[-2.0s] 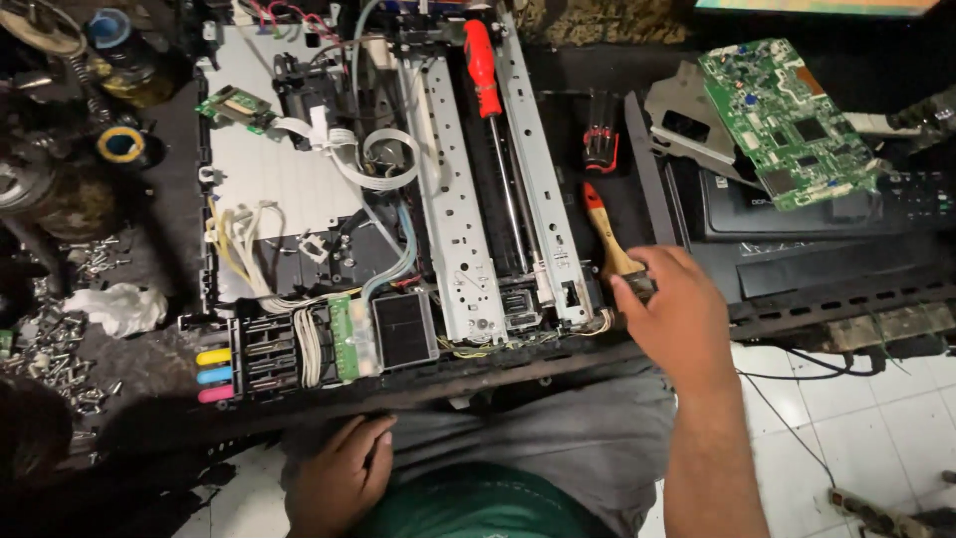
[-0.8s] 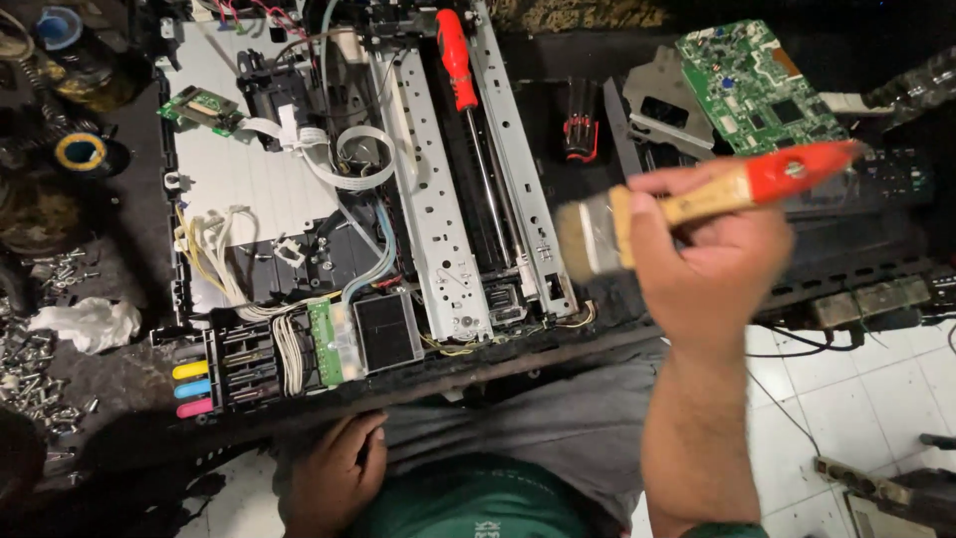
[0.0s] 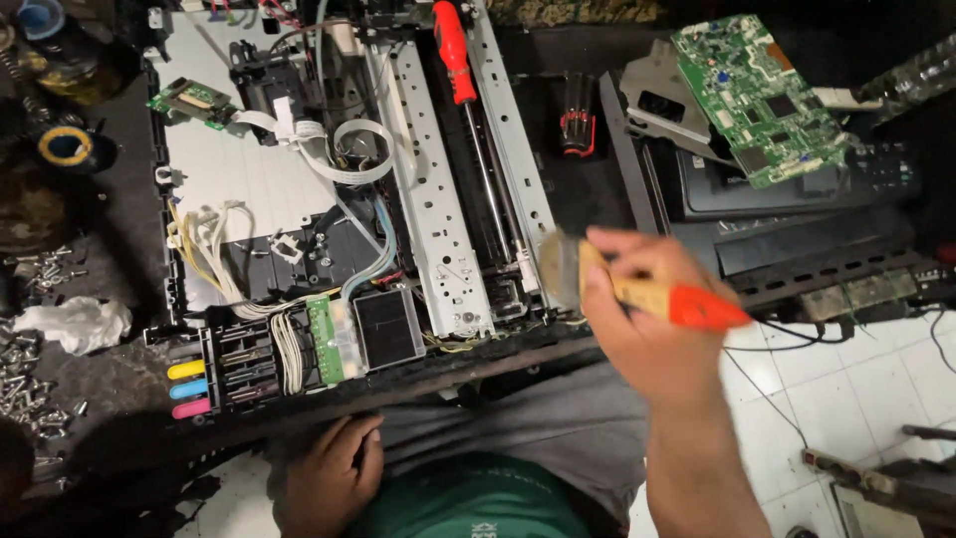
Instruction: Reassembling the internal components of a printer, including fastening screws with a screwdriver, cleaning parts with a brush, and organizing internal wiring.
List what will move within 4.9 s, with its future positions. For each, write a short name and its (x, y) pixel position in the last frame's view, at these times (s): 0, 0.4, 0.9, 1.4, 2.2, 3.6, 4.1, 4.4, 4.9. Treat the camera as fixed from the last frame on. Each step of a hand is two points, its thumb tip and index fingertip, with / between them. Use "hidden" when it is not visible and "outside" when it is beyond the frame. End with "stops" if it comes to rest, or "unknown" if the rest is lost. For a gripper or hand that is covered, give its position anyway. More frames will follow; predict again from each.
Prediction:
wooden paintbrush with red handle tip: (624, 288) (702, 299) (701, 423) (587, 433) (599, 424) (658, 403) (609, 409) (578, 433) (582, 416)
left hand: (373, 436)/(380, 418) (369, 439)/(378, 423) (366, 437)/(376, 420) (539, 437)/(539, 359) (567, 390)/(562, 304) (535, 372)/(561, 316) (537, 366)/(565, 321) (539, 363)/(542, 350) (556, 345)/(541, 328)
right hand: (597, 260)/(613, 269) (660, 266)/(699, 276) (689, 392)/(694, 371) (565, 412)/(554, 341) (592, 396)/(559, 329) (680, 426)/(666, 406) (607, 429)/(602, 416) (582, 446)/(570, 431) (574, 440)/(571, 420)

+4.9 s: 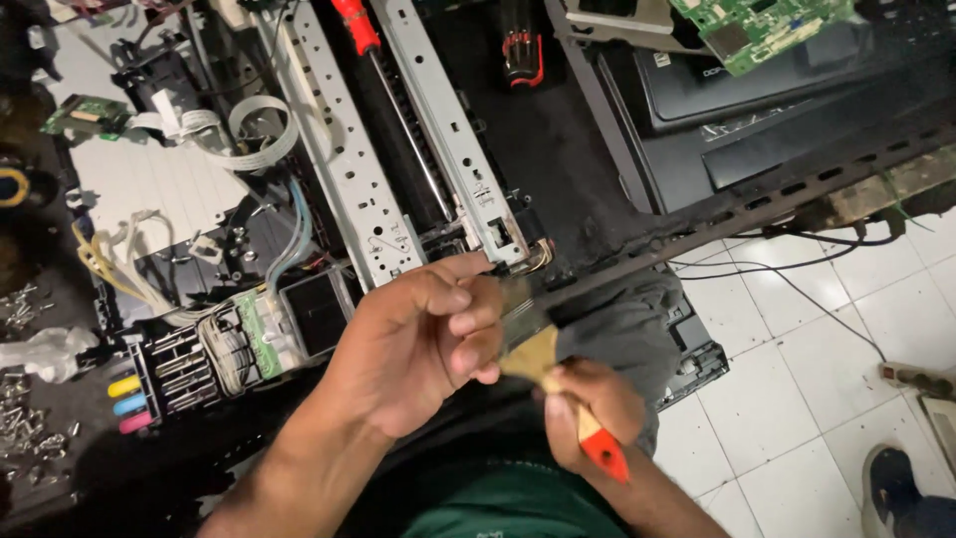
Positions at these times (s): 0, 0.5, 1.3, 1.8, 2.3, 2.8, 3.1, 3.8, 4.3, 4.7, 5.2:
wooden paintbrush with red handle tip: (547, 374) (592, 385) (601, 258) (584, 233) (579, 241) stops
left hand: (468, 308)/(457, 290) (464, 291)/(432, 298) (467, 315)/(473, 252) (463, 334)/(481, 253) (512, 418)/(447, 302) (430, 428)/(259, 443) (431, 425)/(276, 448) (458, 398)/(478, 398) (507, 355)/(499, 356) (542, 380)/(533, 378) (525, 405)/(518, 397)
right hand: (545, 400)/(545, 378) (623, 400)/(613, 380) (631, 294)/(643, 286) (608, 295)/(635, 272) (596, 445)/(603, 438) (499, 461)/(516, 479) (515, 448)/(538, 468) (684, 434)/(692, 442) (496, 452)/(502, 451) (504, 422)/(508, 420) (539, 417)/(541, 426)

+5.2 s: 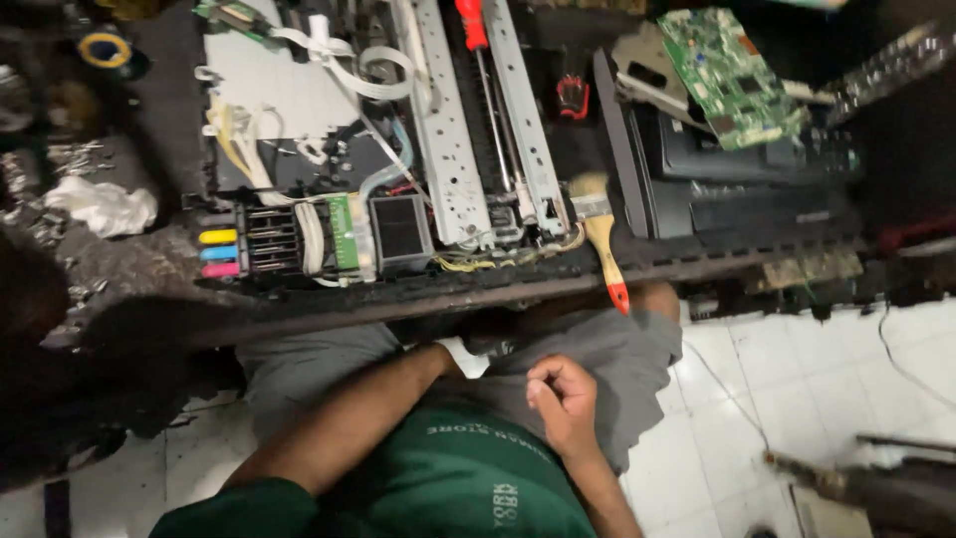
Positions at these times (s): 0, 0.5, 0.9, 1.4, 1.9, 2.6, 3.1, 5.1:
wooden paintbrush with red handle tip: (600, 239) (600, 239) (600, 239) (600, 239) (600, 235) (633, 210) (562, 190) (580, 193)
left hand: (488, 407)/(479, 401) (479, 366)/(469, 362) (488, 385)/(479, 387) (515, 371)/(505, 368) (444, 405)/(460, 367) (344, 384)/(324, 409) (295, 424)/(290, 403) (268, 443)/(289, 425)
right hand: (533, 382)/(533, 391) (532, 378)/(528, 381) (502, 391)/(515, 405) (542, 349)/(534, 356) (609, 302)/(627, 273) (657, 223)/(668, 211) (580, 195)/(584, 181) (600, 217)/(613, 164)

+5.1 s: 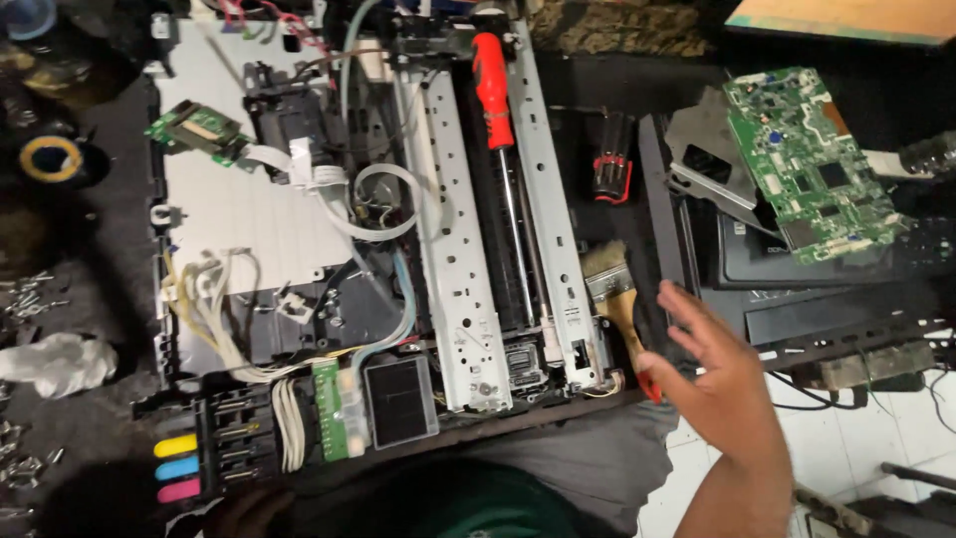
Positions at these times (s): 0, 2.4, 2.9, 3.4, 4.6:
wooden paintbrush with red handle tip: (623, 317) (743, 191) (592, 105) (669, 245) (485, 165)
right hand: (647, 356)/(666, 283) (733, 199)/(744, 174) (603, 128)/(579, 99) (677, 244)/(672, 217) (493, 169)/(485, 179)

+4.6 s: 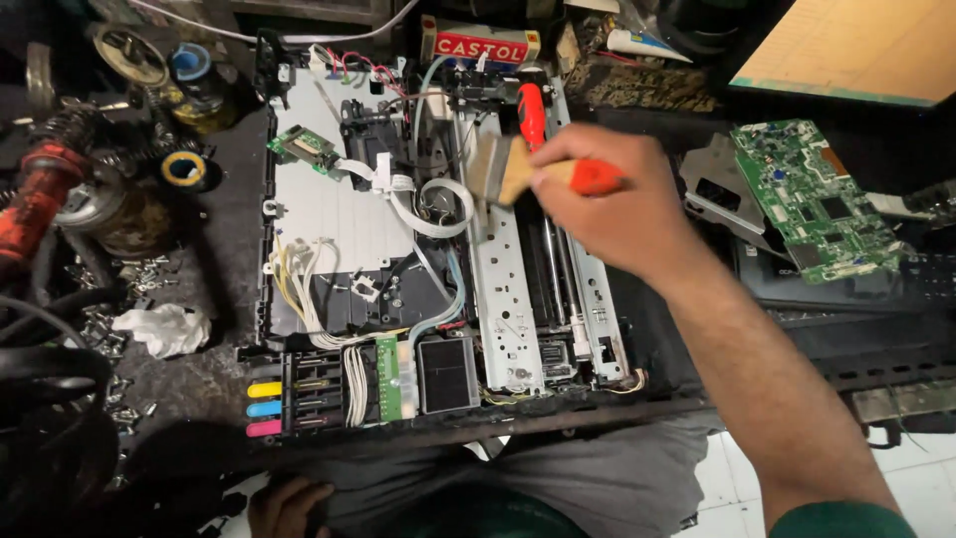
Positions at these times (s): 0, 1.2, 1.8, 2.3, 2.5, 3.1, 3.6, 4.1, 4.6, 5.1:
wooden paintbrush with red handle tip: (535, 173) (758, 337) (632, 323) stops
left hand: (327, 526)/(327, 488) outside/(323, 503) (326, 531)/(330, 493) (357, 511)/(369, 479) (353, 501)/(362, 481) (352, 492)/(368, 481) (352, 488)/(364, 478) (351, 507)/(366, 482) outside/(358, 532) (431, 402)/(409, 371)
right hand: (539, 179)/(533, 186) (777, 398)/(761, 356) (657, 390)/(651, 323) (671, 349)/(671, 326) (674, 349)/(676, 326) (680, 313)/(682, 289) (844, 366)/(850, 340) (705, 379)/(715, 354) (710, 403)/(708, 380) (699, 419)/(700, 395)

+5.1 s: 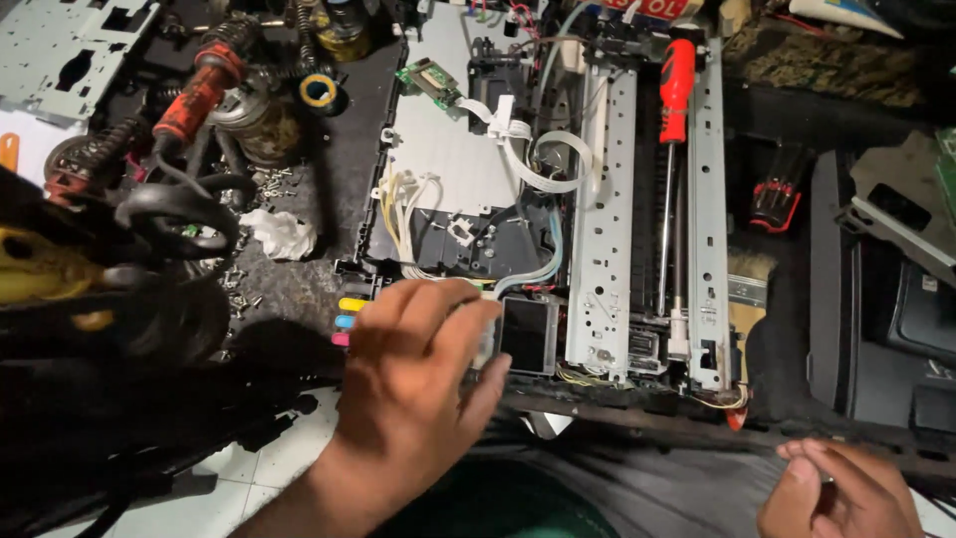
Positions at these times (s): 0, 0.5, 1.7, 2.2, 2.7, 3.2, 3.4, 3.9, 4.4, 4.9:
left hand: (504, 348)/(491, 310) (498, 312)/(498, 281) (574, 290)/(519, 283) (482, 234)/(509, 216) (496, 246)/(517, 255) (493, 198)/(494, 210) (470, 198)/(491, 217) (511, 299)/(499, 276) (537, 255)/(528, 258) (534, 264)/(532, 245)
right hand: (792, 457)/(798, 432) (765, 456)/(769, 448) (721, 452)/(717, 441) (727, 452)/(719, 443) (720, 453)/(713, 435) (719, 458)/(716, 438) (718, 455)/(714, 438) (706, 456)/(702, 446) (705, 462)/(699, 449) (707, 457)/(699, 429)

